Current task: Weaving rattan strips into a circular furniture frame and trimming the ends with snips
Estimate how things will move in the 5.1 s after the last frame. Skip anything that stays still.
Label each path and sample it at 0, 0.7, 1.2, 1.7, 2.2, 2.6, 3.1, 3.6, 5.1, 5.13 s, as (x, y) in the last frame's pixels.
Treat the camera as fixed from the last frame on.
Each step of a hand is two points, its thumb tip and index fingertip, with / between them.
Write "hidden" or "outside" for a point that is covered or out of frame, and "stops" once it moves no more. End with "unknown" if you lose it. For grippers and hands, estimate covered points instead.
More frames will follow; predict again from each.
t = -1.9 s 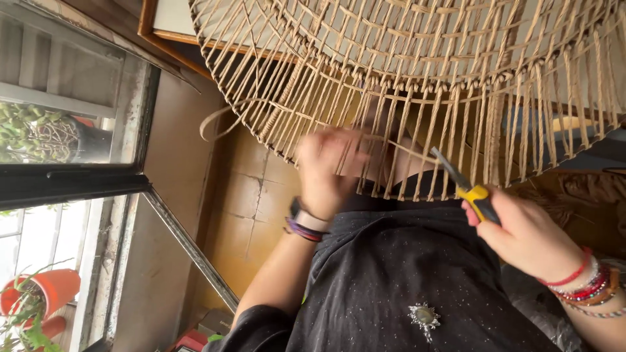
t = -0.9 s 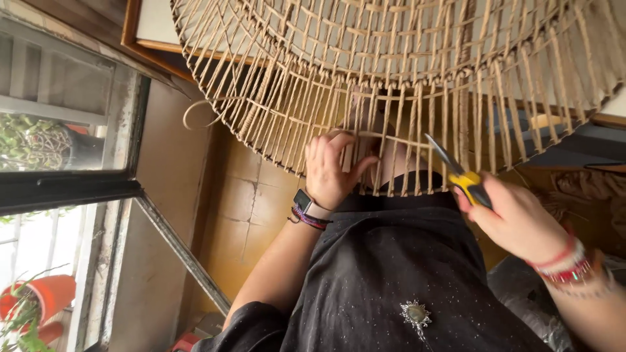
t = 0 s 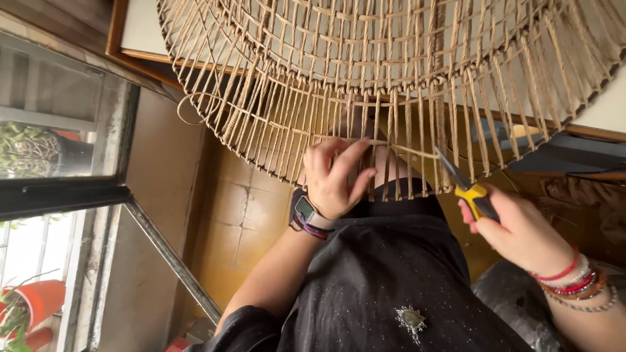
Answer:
yellow and black needle-nose pliers: (469, 192) (454, 169) (438, 195) (327, 180) (338, 185) (339, 182) (255, 154) (259, 143) (203, 149) (222, 161)
loose rattan weaving strip: (308, 134) (312, 134) (373, 134) (368, 129) (403, 129) (374, 128) (379, 128) (393, 121) (345, 107) (351, 109)
circular woven rattan frame: (386, 68) (386, 68) (386, 68) (388, 62) (392, 63) (394, 63) (386, 64) (384, 68) (363, 46) (362, 43)
left hand: (374, 169)/(362, 140) (410, 158)/(387, 139) (448, 194)/(457, 183) (331, 187)/(326, 176) (343, 193)/(335, 184) (345, 190)/(335, 183) (234, 128)/(257, 149) (239, 117)/(263, 138) (177, 122)/(174, 89) (208, 132)/(207, 100)
right hand: (482, 215)/(466, 218) (460, 192)/(453, 190) (438, 218)/(446, 186) (469, 126)/(473, 127) (534, 136)/(549, 137) (457, 121)/(468, 134) (458, 120)/(502, 141) (474, 109)/(505, 137) (399, 131)/(403, 120) (402, 138)/(405, 128)

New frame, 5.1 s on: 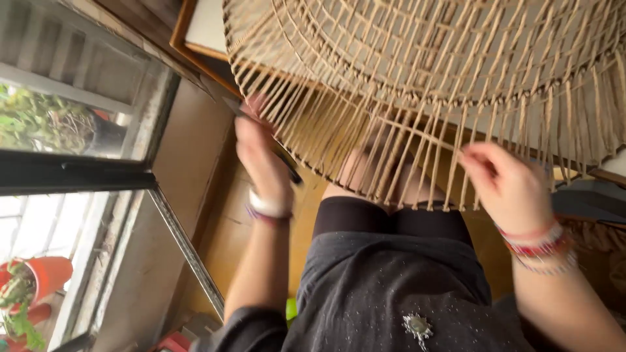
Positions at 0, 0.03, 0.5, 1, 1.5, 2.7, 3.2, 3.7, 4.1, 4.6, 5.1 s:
yellow and black needle-nose pliers: (274, 154) (293, 169) (378, 191) (376, 214) (472, 199) (454, 223) (439, 210) (462, 223) (474, 205) (489, 216) (543, 212)
loose rattan weaving strip: (416, 133) (422, 136) (452, 200) (386, 142) (386, 142) (387, 144) (377, 139) (379, 147) (371, 147) (376, 166) (404, 177)
left hand: (255, 126)/(258, 95) (285, 140)/(289, 110) (390, 201)/(373, 196) (386, 197)/(401, 221) (331, 160)/(329, 150) (429, 189)/(421, 184) (408, 186)/(392, 178) (431, 187)/(420, 190) (435, 183)/(417, 181) (459, 183)/(451, 177) (517, 191)/(505, 175)
right hand: (462, 163)/(466, 152) (464, 169)/(466, 160) (502, 204)/(505, 201) (399, 271)/(398, 226) (465, 255)/(437, 222) (465, 254)/(446, 243) (452, 242)/(433, 237) (477, 255)/(452, 240) (482, 233)/(466, 223) (502, 241)/(476, 235) (556, 243)/(530, 233)

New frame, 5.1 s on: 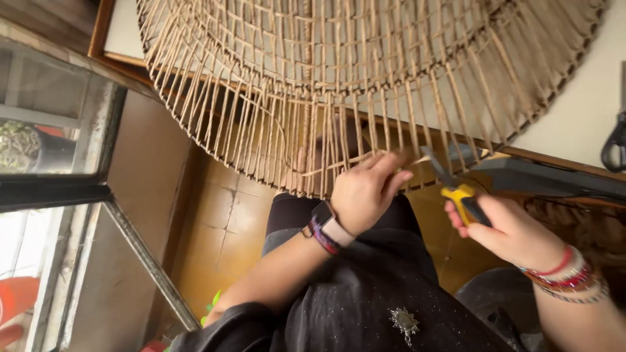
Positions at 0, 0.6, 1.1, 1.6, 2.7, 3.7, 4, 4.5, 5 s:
yellow and black needle-nose pliers: (457, 192) (467, 170) (464, 177) (558, 145) (457, 169) (300, 193) (321, 194) (327, 198) (239, 175)
loose rattan weaving strip: (323, 169) (319, 170) (331, 162) (330, 164) (330, 162) (363, 148) (455, 104) (370, 121) (318, 116)
circular woven rattan frame: (362, 68) (362, 68) (362, 68) (362, 68) (362, 68) (362, 68) (371, 66) (374, 62) (362, 65)
left hand: (410, 174)/(404, 159) (403, 167)/(373, 152) (419, 150)/(405, 167) (419, 157)/(396, 147) (423, 148)/(402, 164) (305, 185)/(309, 182) (331, 195)/(320, 182) (335, 201)/(323, 182) (254, 173)/(246, 164)
right hand: (469, 221)/(447, 213) (474, 202)/(458, 190) (485, 207)/(458, 204) (554, 182)/(539, 174) (482, 199)/(446, 193) (440, 123)/(450, 112) (492, 94)/(489, 99) (442, 107)/(477, 128) (372, 117)/(404, 146)

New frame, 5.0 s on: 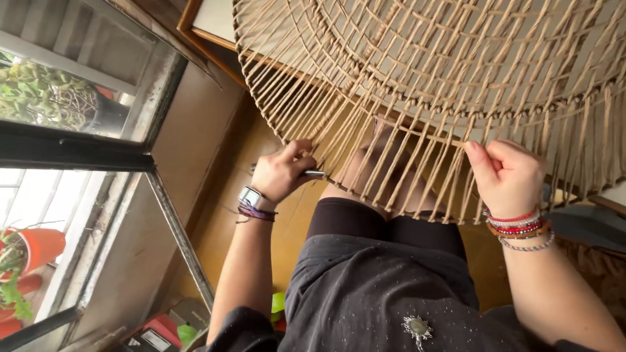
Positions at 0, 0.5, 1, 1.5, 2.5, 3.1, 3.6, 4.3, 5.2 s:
yellow and black needle-nose pliers: (305, 174) (264, 151) (326, 130) (298, 98) (369, 181) (410, 160) (434, 187) (400, 180) (428, 211)
loose rattan weaving strip: (416, 132) (383, 127) (384, 130) (383, 132) (427, 143) (447, 157) (417, 146) (446, 159) (412, 147)
circular woven rattan frame: (445, 83) (426, 85) (428, 90) stops
left hand: (322, 175)/(313, 164) (279, 152)/(275, 141) (346, 133)/(336, 91) (317, 97)/(306, 62) (379, 179)/(390, 156) (428, 155)/(422, 143) (461, 186)/(466, 162) (423, 174)/(430, 153) (408, 154)/(410, 153)
right hand: (471, 143)/(502, 179) (421, 144)/(423, 163) (418, 151)/(427, 171) (418, 150)/(432, 177) (476, 153)/(479, 150) (477, 162)/(482, 166) (476, 173)/(478, 173) (479, 176)/(473, 171) (437, 237)/(415, 207)

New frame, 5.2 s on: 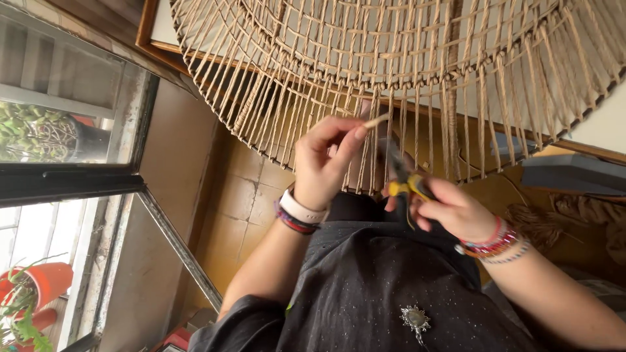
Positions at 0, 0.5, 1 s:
yellow and black needle-nose pliers: (403, 184) (415, 198) (420, 184)
loose rattan weaving strip: (370, 123) (345, 125) (352, 129)
left hand: (367, 130)/(369, 129) (360, 159)/(352, 160) (367, 156)/(361, 148)
right hand: (415, 208)/(390, 182) (425, 226)/(405, 214) (425, 212)/(417, 202)

